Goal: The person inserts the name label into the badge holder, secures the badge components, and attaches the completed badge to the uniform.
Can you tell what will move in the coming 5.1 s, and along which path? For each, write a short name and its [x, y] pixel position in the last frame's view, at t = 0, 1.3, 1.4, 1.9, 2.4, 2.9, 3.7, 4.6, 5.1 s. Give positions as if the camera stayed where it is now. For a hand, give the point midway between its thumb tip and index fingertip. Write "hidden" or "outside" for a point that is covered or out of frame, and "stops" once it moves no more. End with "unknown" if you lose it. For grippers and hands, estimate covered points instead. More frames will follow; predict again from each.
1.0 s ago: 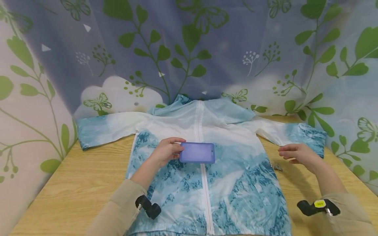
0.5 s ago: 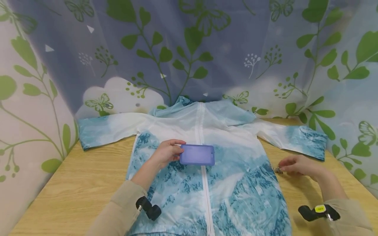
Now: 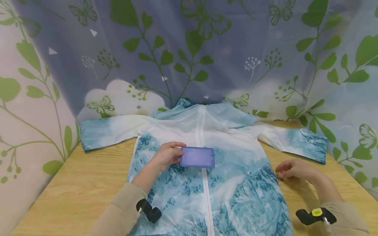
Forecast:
metal badge clip with clear strap: [278, 174] [277, 175] [279, 175] [271, 160] [254, 152] [239, 153] [223, 158] [222, 157] [219, 158]
right hand: [272, 171] [270, 172] [270, 170] [265, 157] [253, 152] [238, 151] [223, 156] [222, 156] [219, 157]

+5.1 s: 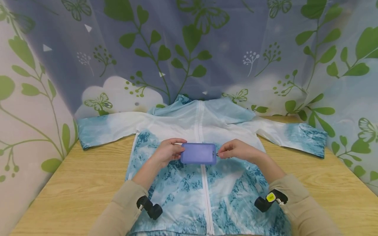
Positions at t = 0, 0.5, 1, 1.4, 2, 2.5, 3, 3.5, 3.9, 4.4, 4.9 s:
blue badge holder: [198, 153] [197, 154] [196, 154] [195, 154] [207, 156] [197, 160] [200, 165] [196, 166] [194, 160] stops
metal badge clip with clear strap: [217, 154] [217, 153] [216, 154] [215, 153] [211, 149] [205, 150] [204, 152] [205, 152] [207, 142] [206, 136] [202, 134]
left hand: [186, 144] [185, 144] [184, 145] [184, 145] [187, 145] [201, 143] [202, 152] [202, 154] [200, 148] [200, 144] [200, 144]
right hand: [218, 154] [217, 152] [216, 152] [215, 152] [211, 148] [207, 148] [205, 151] [204, 149] [209, 144] [205, 146] [202, 143]

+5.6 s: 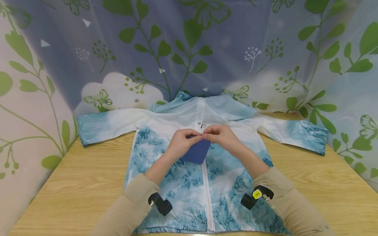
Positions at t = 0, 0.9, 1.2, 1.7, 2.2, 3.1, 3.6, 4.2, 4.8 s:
right hand: [202, 135] [202, 134] [203, 134] [202, 134] [202, 134] [202, 130] [201, 128] stops

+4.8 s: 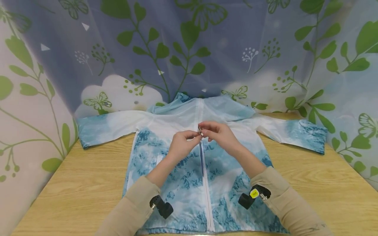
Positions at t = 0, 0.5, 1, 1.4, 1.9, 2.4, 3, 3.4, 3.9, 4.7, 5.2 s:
blue badge holder: [202, 155] [199, 154] [198, 153] [197, 151] [195, 152] [195, 151] [195, 151] [197, 153] stops

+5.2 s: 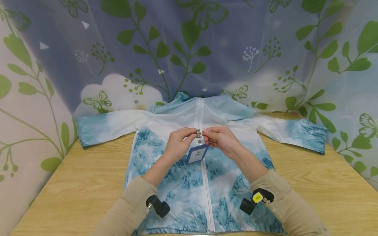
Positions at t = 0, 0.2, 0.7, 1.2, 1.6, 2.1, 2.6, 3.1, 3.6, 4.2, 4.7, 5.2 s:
blue badge holder: [197, 154] [198, 154] [199, 155] [199, 155] [198, 155] [195, 152] [190, 149] [180, 145] [174, 145] [170, 144] [169, 146] [169, 148]
metal badge clip with clear strap: [199, 134] [199, 134] [199, 133] [199, 133] [198, 132] [196, 130] [192, 127] [184, 123] [177, 122] [169, 120] [170, 122] [169, 124]
left hand: [198, 132] [197, 132] [197, 131] [197, 131] [197, 128] [196, 129] [191, 126] [182, 119] [175, 118] [169, 116] [169, 119] [170, 121]
right hand: [202, 132] [202, 132] [203, 131] [202, 131] [202, 130] [199, 129] [196, 125] [189, 120] [182, 120] [183, 119] [180, 126] [180, 128]

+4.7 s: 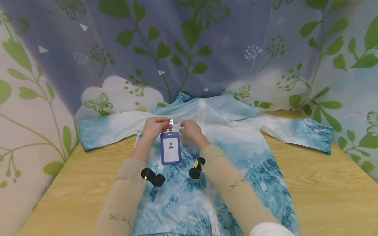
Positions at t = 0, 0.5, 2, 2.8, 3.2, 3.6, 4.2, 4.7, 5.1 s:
metal badge clip with clear strap: [171, 123] [171, 125] [173, 128] [176, 128] stops
left hand: [171, 121] [171, 122] [172, 126] [175, 127] stops

